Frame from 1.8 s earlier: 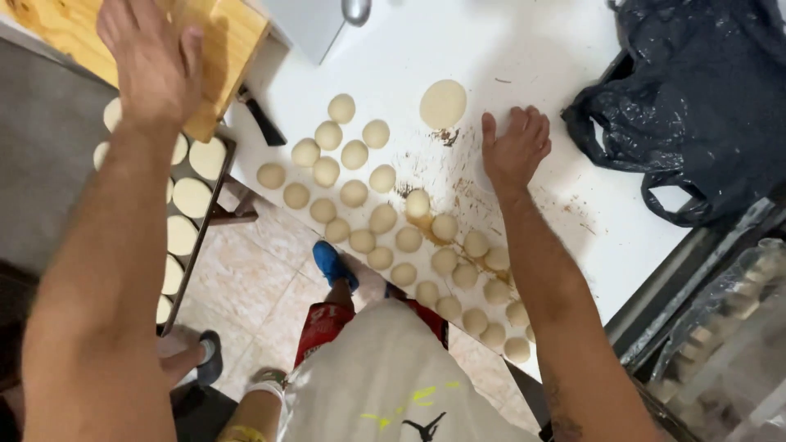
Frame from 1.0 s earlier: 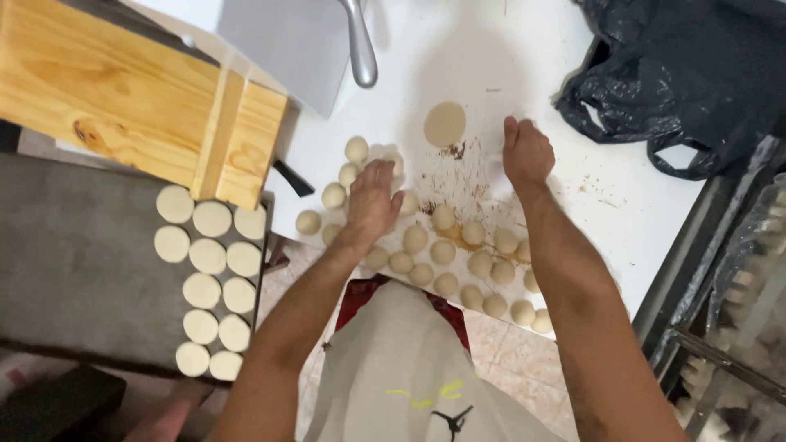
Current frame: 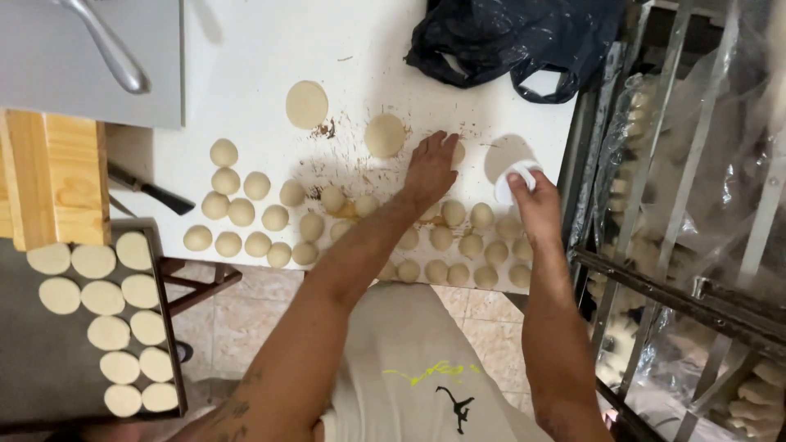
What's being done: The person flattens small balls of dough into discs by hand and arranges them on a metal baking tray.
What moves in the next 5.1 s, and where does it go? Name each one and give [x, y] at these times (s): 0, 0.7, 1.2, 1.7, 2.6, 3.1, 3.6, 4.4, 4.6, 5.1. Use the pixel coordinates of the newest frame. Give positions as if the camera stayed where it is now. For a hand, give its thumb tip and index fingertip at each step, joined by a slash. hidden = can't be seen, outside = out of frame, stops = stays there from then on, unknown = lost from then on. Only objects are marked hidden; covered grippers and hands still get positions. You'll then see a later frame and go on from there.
white plastic dough press: [513, 183] [447, 151] [434, 138] [434, 135] [433, 129] [454, 130] [549, 159] [560, 200] [513, 173] [505, 134]
round piece of dough: [224, 152] [224, 152] [224, 152] [224, 152] [224, 152] [224, 152] [230, 145] [512, 161] [501, 157] hidden
left hand: [450, 173]/[452, 141] [309, 279]/[302, 258] [266, 274]/[267, 260] [279, 267]/[280, 255] [272, 270]/[274, 260] [257, 231]/[245, 207] [249, 160]/[223, 142] [500, 178]/[513, 147] [458, 200]/[464, 173] [382, 243]/[386, 227]
right hand: [507, 174]/[509, 179] [432, 149]/[443, 138] [419, 116]/[448, 96] [415, 116]/[446, 97] [425, 115]/[446, 102] [439, 107]/[445, 136] [609, 141]/[560, 145] [603, 189]/[567, 191] [512, 161]/[517, 161] [481, 130]/[505, 115]

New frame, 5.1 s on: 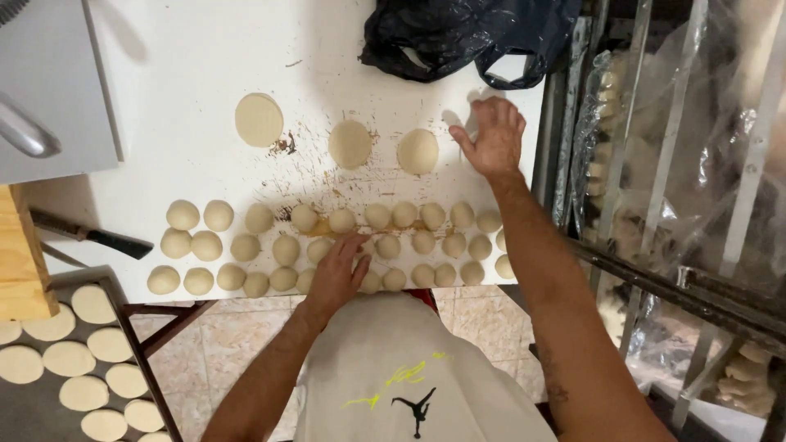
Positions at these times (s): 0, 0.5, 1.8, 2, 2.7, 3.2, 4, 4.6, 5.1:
white plastic dough press: [480, 126] [464, 128] [479, 121] [480, 144] [510, 93] stops
round piece of dough: [416, 151] [416, 151] [416, 151] [416, 151] [416, 151] [421, 154] [416, 151] [388, 203] [191, 391]
round piece of dough: hidden hidden hidden hidden [473, 150] [471, 152] [475, 152] [475, 176] [206, 312]
left hand: [367, 256]/[369, 239] [381, 260]/[386, 247] [352, 279]/[357, 266] [329, 290]/[333, 277] [368, 271]/[376, 260] [407, 159]/[413, 139] [415, 137]/[413, 132] [384, 203]/[384, 185] [177, 398]/[178, 374]
right hand: [455, 125]/[479, 106] [448, 118]/[474, 90] [455, 107]/[479, 95] [476, 112]/[479, 130] [486, 120]/[490, 117] [476, 139]/[481, 127] [483, 154]/[486, 140] [488, 182]/[489, 170] [204, 317]/[192, 306]

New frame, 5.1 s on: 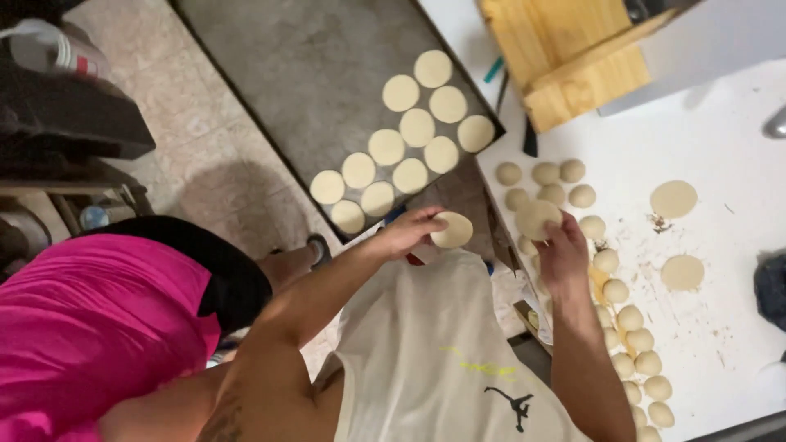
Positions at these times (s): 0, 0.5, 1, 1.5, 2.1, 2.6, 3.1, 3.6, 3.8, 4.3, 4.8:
flat dough disc: [673, 199] [673, 199] [673, 199] [673, 199] [673, 199] [673, 199] [658, 198] [648, 196] [656, 204] [465, 188] [325, 159]
flat dough disc: [682, 273] [682, 273] [682, 273] [682, 273] [682, 273] [676, 265] [666, 270] [673, 322] [664, 320] [544, 222] [435, 162]
round piece of dough: [451, 230] [331, 183] [337, 165] [355, 143] [342, 133] stops
round piece of dough: [538, 220] [372, 114] stops
left hand: [448, 223]/[453, 212] [325, 181]/[328, 172] [330, 160]/[331, 153] [347, 135]/[353, 124] [360, 143]/[360, 123] [586, 247]/[606, 238] [671, 192]/[683, 185] [657, 193]/[664, 187] [661, 201]/[660, 203] [452, 181]/[456, 168] [323, 154]/[327, 146]
right hand: [549, 224]/[555, 211] [375, 111]/[375, 106] [374, 103]/[375, 84] [417, 150]/[418, 140] [549, 262]/[554, 251] [675, 264]/[684, 256] [674, 273]/[678, 268] [687, 324]/[680, 312] [673, 323]/[667, 311] [556, 224]/[556, 215] [446, 161]/[443, 152]

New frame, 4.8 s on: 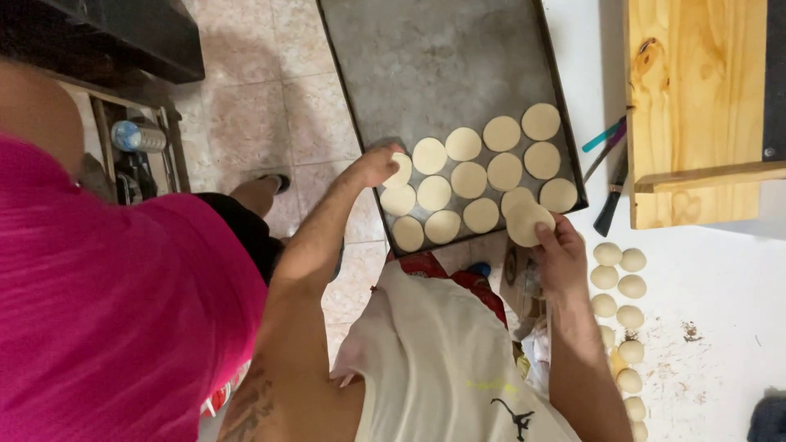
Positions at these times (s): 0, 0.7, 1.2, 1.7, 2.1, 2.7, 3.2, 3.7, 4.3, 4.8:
flat dough disc: [529, 223] [538, 221] [525, 224] [415, 167] [380, 132] stops
small dough ball: [632, 259] [632, 259] [632, 259] [632, 259] [632, 259] [632, 259] [632, 259] [638, 243] [644, 244] [693, 251]
small dough ball: [631, 286] [631, 286] [631, 286] [631, 286] [631, 286] [631, 286] [631, 286] [631, 286] [647, 281] [727, 321]
left hand: [398, 165]/[402, 157] [389, 169]/[397, 163] [407, 164]/[403, 143] [414, 166]/[417, 152] [382, 121]/[385, 116] [378, 113]/[380, 103] [539, 274]/[555, 265] [616, 260]/[633, 246] [618, 254]/[627, 252] [681, 258]/[693, 251]
right hand: [540, 226]/[538, 215] [547, 221]/[545, 212] [535, 225]/[533, 214] [489, 219]/[493, 201] [531, 252]/[526, 239] [546, 296]/[549, 283] [603, 397]/[606, 385] [623, 303]/[636, 288] [623, 289]/[637, 278] [717, 320]/[740, 316]

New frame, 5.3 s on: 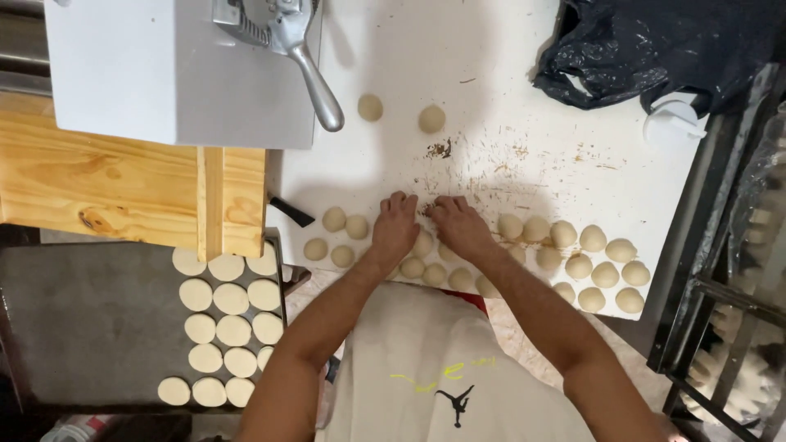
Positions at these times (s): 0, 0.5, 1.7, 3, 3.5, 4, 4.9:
white plastic dough press: [673, 125] [673, 125] [673, 125] [671, 115] [619, 147] [614, 145] [618, 132]
small dough ball: [403, 206] [474, 142] [485, 130] stops
small dough ball: [442, 210] [516, 143] [534, 135] stops
small dough ball: [476, 227] [476, 227] [573, 159] [580, 149] stops
round piece of dough: [510, 227] [510, 227] [619, 153] [622, 151] hidden hidden hidden
left hand: [413, 224]/[412, 199] [472, 156]/[476, 131] [555, 171]/[568, 146] [459, 172]/[457, 143] [404, 222]/[399, 202] [405, 201]/[398, 180] [411, 167]/[398, 142]
right hand: [440, 232]/[431, 210] [509, 155]/[515, 129] [609, 163]/[626, 139] [640, 124]/[661, 100] [625, 151]/[626, 144] [606, 167]/[616, 144] [604, 125]/[627, 123]

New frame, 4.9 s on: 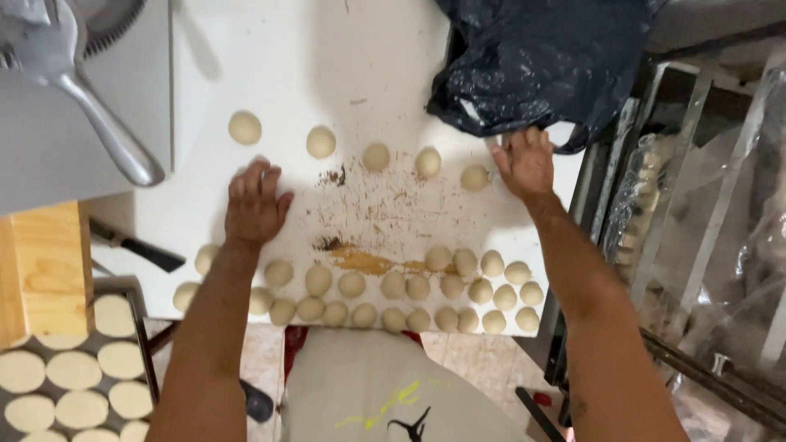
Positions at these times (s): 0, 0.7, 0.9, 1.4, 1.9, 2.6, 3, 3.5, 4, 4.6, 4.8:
white plastic dough press: [511, 153] [513, 170] [516, 172] [515, 167] [517, 165] [513, 169] [517, 169] [526, 171] [563, 179] [460, 209] [450, 213]
small dough ball: [474, 177] [474, 177] [474, 177] [474, 177] [474, 177] [474, 177] [473, 177] [454, 205] [454, 205] hidden hidden
right hand: [497, 146]/[518, 145] [507, 128]/[521, 140] [507, 129]/[519, 148] [513, 130]/[519, 156] [518, 134]/[521, 156] [522, 132]/[523, 153] [468, 186]/[471, 157] [506, 164]/[518, 164] [562, 170]/[559, 183] [446, 222]/[455, 223] [443, 196]/[460, 186]

